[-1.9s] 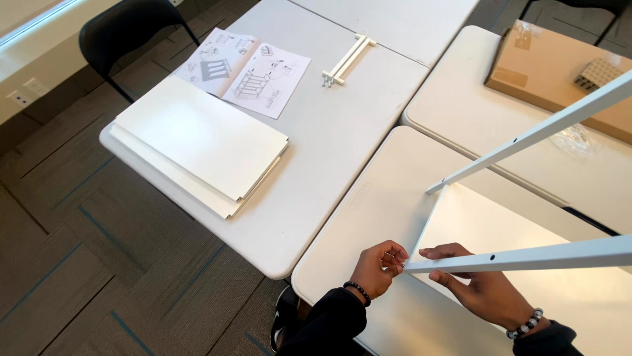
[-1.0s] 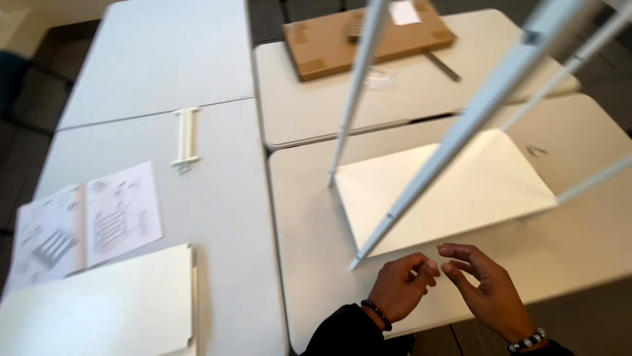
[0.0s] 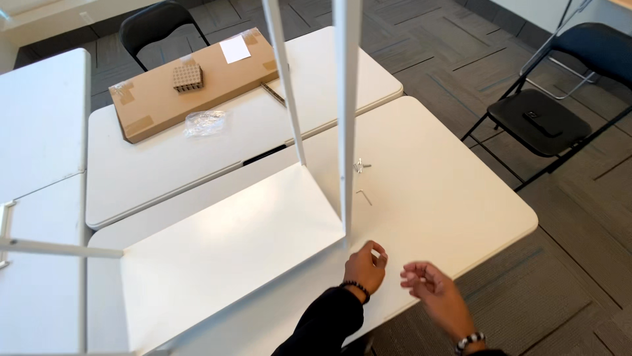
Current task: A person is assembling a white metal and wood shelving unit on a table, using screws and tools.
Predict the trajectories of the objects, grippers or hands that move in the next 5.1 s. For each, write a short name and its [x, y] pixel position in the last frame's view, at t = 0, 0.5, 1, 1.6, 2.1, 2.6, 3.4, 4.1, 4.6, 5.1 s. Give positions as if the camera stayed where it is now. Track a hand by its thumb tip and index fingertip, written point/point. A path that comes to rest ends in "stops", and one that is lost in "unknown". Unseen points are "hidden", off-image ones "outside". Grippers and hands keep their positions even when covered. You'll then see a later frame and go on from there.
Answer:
white metal shelf frame with four legs: [232, 252] [232, 252] [232, 252] [232, 252] [232, 252] [232, 252] [236, 244] stops
small silver Allen key: [364, 196] [364, 196] [426, 206] outside outside outside outside outside [123, 351] outside
left hand: [382, 256]/[383, 259] [354, 189]/[356, 188] [406, 209]/[415, 199] outside outside outside outside outside [117, 355]/[120, 342] outside

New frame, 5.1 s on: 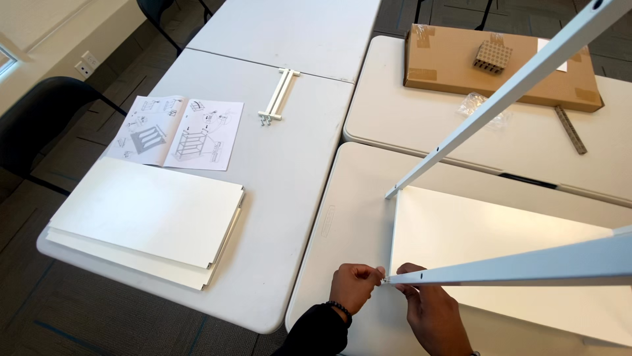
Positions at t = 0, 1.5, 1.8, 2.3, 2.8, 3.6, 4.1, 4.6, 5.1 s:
white metal shelf frame with four legs: [512, 259] [513, 259] [512, 257] [511, 257] [510, 254] [510, 251] [511, 252] [509, 253] [502, 247]
small silver Allen key: [378, 279] [375, 280] [377, 279] [375, 279] [377, 277] [378, 277] [376, 268] stops
left hand: [384, 268]/[382, 286] [384, 268]/[377, 274] [382, 270]/[369, 260] [383, 266]/[377, 290] [384, 269]/[378, 279] [385, 268]/[381, 277] [383, 270]/[380, 268] stops
right hand: [411, 292]/[400, 279] [412, 282]/[404, 273] [412, 281]/[402, 274] [412, 283]/[401, 276] [419, 283]/[398, 271] [410, 275]/[399, 269] [408, 276]/[398, 275] [408, 274]/[400, 270] [409, 271]/[399, 270]

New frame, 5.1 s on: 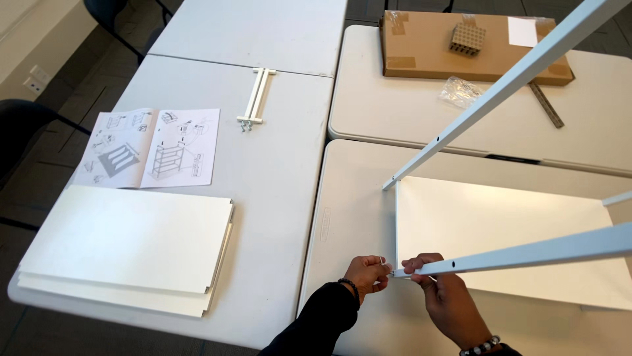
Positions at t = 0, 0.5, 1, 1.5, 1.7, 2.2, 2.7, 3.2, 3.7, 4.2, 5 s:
white metal shelf frame with four legs: [512, 237] [498, 237] [494, 240] [478, 220] [476, 219] [478, 219] [480, 220] stops
small silver Allen key: [383, 265] [360, 271] [353, 242] [366, 202] [371, 199] [387, 203] [384, 180] [390, 201] [390, 195] [391, 197] [386, 186]
left hand: [392, 265]/[387, 264] [368, 271]/[371, 272] [372, 238]/[370, 243] [376, 199]/[377, 199] [381, 193]/[382, 196] [386, 194]/[389, 193] [385, 182]/[386, 178] [387, 184]/[394, 197] [389, 185]/[388, 204] [391, 191]/[382, 199] [394, 189]/[390, 188]
right hand: [420, 272]/[410, 272] [425, 280]/[412, 276] [442, 253]/[434, 245] [409, 168]/[400, 173] [411, 165]/[400, 170] [409, 163]/[406, 165] stops

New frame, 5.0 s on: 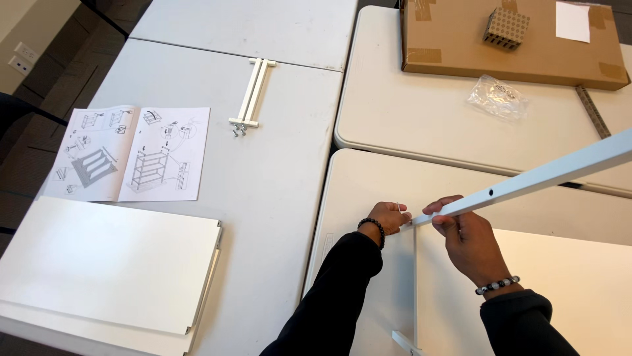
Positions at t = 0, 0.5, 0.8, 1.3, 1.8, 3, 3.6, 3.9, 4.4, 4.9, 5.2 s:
white metal shelf frame with four legs: [536, 301] [537, 302] [539, 301] [541, 302] [539, 301] [550, 312] [566, 336] [568, 340] [561, 331] [559, 323] [568, 334]
small silver Allen key: [400, 211] [400, 210] [399, 210] [400, 205] [401, 209] [346, 230] hidden hidden hidden hidden hidden
left hand: [409, 216]/[404, 211] [408, 214]/[405, 212] [408, 215]/[406, 212] [410, 217]/[404, 210] [412, 218]/[408, 209] [355, 230]/[347, 234] outside/[416, 343] outside/[409, 352] outside/[404, 355] [421, 351]/[399, 346] outside
right hand: [436, 208]/[432, 206] [437, 211]/[434, 210] [435, 208]/[433, 208] [438, 207]/[435, 208] [437, 212]/[434, 212] [439, 224]/[440, 202] outside outside outside outside outside

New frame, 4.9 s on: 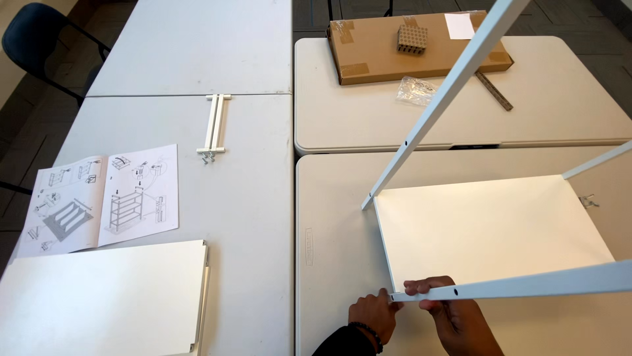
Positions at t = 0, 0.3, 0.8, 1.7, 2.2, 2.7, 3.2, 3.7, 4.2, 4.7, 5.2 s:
small silver Allen key: hidden hidden [379, 336] [383, 318] [386, 317] [390, 319] [386, 309] [386, 307] [382, 313] [465, 336] [622, 312]
left hand: [401, 301]/[384, 305] [398, 331]/[411, 332] [387, 329]/[393, 339] [386, 298]/[389, 302] [389, 300]/[391, 305] [394, 302]/[395, 306] [399, 322]/[394, 291] [388, 324]/[396, 294] [387, 312]/[387, 299] [472, 337]/[470, 339] [631, 302]/[627, 293]
right hand: [432, 296]/[420, 291] [432, 309]/[431, 290] [435, 327]/[437, 309] [423, 299]/[418, 295] [424, 301]/[417, 295] [424, 302]/[420, 295] [424, 301]/[420, 297] [423, 300]/[417, 298] [422, 307]/[424, 283] [467, 342]/[469, 337] [627, 321]/[614, 301]

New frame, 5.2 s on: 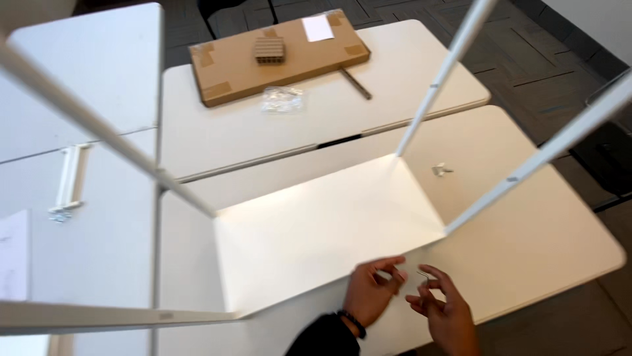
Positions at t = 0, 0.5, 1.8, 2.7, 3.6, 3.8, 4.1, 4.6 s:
white metal shelf frame with four legs: [324, 227] [384, 216] [402, 202] [388, 214] [395, 209] [392, 209] [398, 206] [386, 210]
small silver Allen key: [425, 278] [462, 252] [466, 230] [477, 248] [460, 245] [461, 244] [450, 242] [475, 244]
left hand: [405, 272]/[407, 262] [608, 122]/[584, 113] [620, 196]/[595, 215] [577, 222]/[572, 218] outside/[565, 218] [616, 191]/[564, 217] outside/[577, 216] [580, 213]/[575, 219]
right hand: [426, 286]/[421, 268] [463, 252]/[447, 251] [466, 226]/[461, 228] [467, 234]/[461, 239] [471, 256]/[455, 248] [470, 254]/[459, 250] [458, 252]/[457, 249] [472, 238]/[469, 238]

